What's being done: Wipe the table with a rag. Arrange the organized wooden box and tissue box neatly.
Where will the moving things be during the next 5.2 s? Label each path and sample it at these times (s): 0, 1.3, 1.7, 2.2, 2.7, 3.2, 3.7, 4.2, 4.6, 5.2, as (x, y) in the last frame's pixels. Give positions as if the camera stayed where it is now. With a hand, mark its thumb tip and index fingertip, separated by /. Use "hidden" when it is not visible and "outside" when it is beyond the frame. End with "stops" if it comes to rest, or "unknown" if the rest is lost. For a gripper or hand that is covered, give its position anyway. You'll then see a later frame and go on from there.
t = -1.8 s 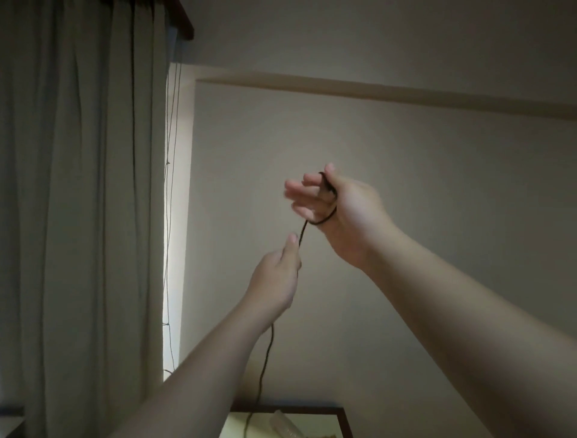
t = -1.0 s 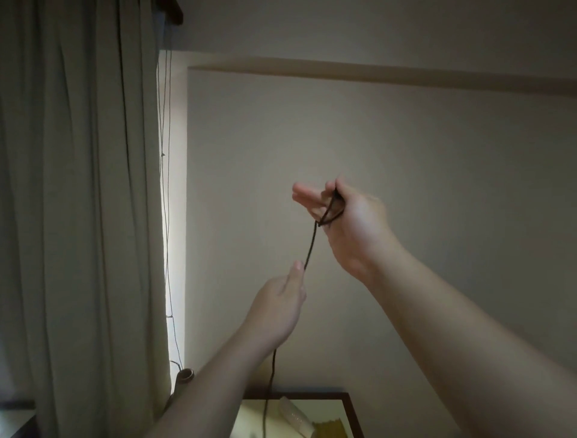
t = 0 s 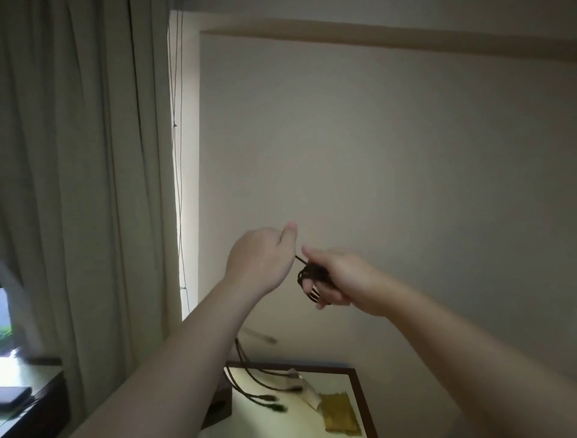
black cable: (313, 278) (309, 339) (276, 395) outside outside outside stops
stack of clear plastic cups: (306, 390) (306, 390) (306, 390) (306, 390) (306, 390) (306, 390) (293, 380) (281, 403) outside outside
left hand: (290, 216)/(278, 256) (286, 336)/(305, 341) (269, 385)/(276, 394) outside outside outside outside outside outside outside
right hand: (303, 247)/(308, 288) (304, 306)/(303, 328) (286, 362)/(273, 391) outside outside outside/(333, 427) (305, 397)/(310, 389) (293, 427)/(294, 402) outside outside

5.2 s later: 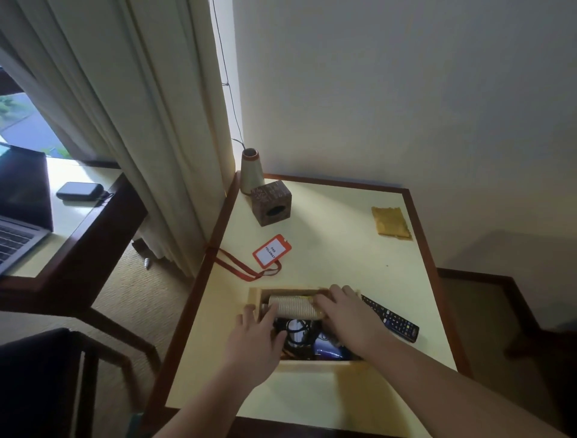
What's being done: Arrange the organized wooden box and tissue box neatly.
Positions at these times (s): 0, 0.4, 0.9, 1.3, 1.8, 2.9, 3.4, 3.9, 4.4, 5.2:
black remote control: (389, 318) (389, 318) (389, 318) (380, 315) (350, 261) hidden hidden hidden hidden hidden
red badge with lanyard: (271, 250) (271, 250) (271, 250) (271, 250) (271, 250) (275, 249) (306, 210) (423, 28) hidden hidden
left hand: (284, 326)/(274, 295) (286, 321)/(270, 296) (295, 322)/(284, 298) (294, 326)/(283, 296) (277, 314)/(280, 298) (278, 261)/(262, 241) (310, 229)/(297, 205) (433, 59)/outside unknown
right hand: (329, 320)/(314, 295) (329, 318)/(308, 291) (370, 299)/(361, 278) (390, 321)/(378, 306) (349, 280)/(352, 252) (307, 250)/(303, 230) (320, 229)/(315, 190) (439, 12)/outside unknown

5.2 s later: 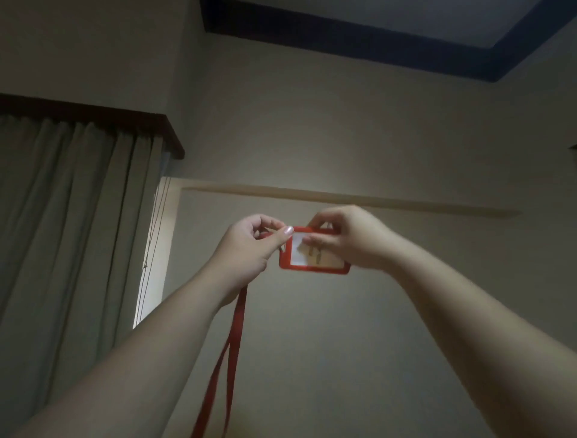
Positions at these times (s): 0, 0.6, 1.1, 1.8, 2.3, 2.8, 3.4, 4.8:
red badge with lanyard: (316, 250) (331, 258) (322, 319) (315, 367) outside (311, 370) (306, 423) outside
left hand: (288, 228)/(283, 233) (282, 256)/(286, 277) (272, 310)/(276, 334) (269, 388)/(269, 411) (287, 401)/(284, 415) outside outside outside
right hand: (305, 237)/(312, 237) (316, 243)/(319, 242) (332, 307)/(324, 311) (323, 352)/(322, 353) (304, 425)/(295, 433) (322, 360)/(318, 360) (323, 419)/(314, 416) outside

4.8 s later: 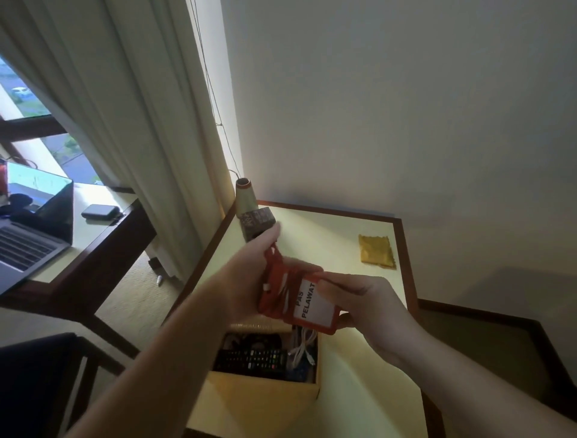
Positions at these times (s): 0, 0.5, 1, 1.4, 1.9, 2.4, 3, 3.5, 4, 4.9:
red badge with lanyard: (305, 301) (286, 334) (275, 350) (318, 215) stops
open wooden box: (264, 361) (264, 361) (264, 361) (268, 345) (268, 344) (292, 284) (316, 233) (321, 216) stops
left hand: (285, 225)/(315, 272) (279, 325)/(284, 319) (267, 335)/(272, 325) (252, 327)/(238, 303) (220, 339)/(220, 339) (249, 281)/(247, 285) (282, 240)/(284, 236) (294, 221)/(297, 217) (300, 214)/(292, 212) (250, 227)/(243, 223)
right hand: (327, 283)/(313, 278) (304, 321)/(299, 318) (318, 340)/(323, 324) (310, 350)/(318, 342) (312, 355)/(318, 350) (333, 299)/(337, 293) (356, 249)/(356, 242) (355, 230)/(357, 224) (352, 220)/(353, 220) (265, 228)/(274, 205)

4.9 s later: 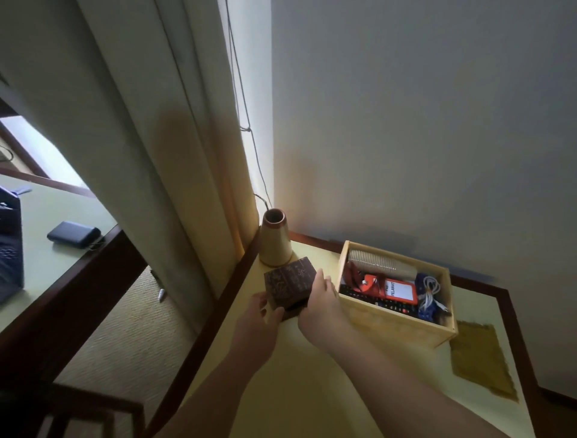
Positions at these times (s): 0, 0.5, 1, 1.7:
dark brown tissue box: (291, 286) (296, 292) (301, 280) (305, 277)
left hand: (281, 306)/(269, 292) (281, 288)/(275, 275) (297, 287)/(292, 261) (305, 326)/(295, 291)
right hand: (305, 313)/(321, 267) (308, 312)/(319, 268) (307, 320)/(304, 273) (302, 317)/(302, 294)

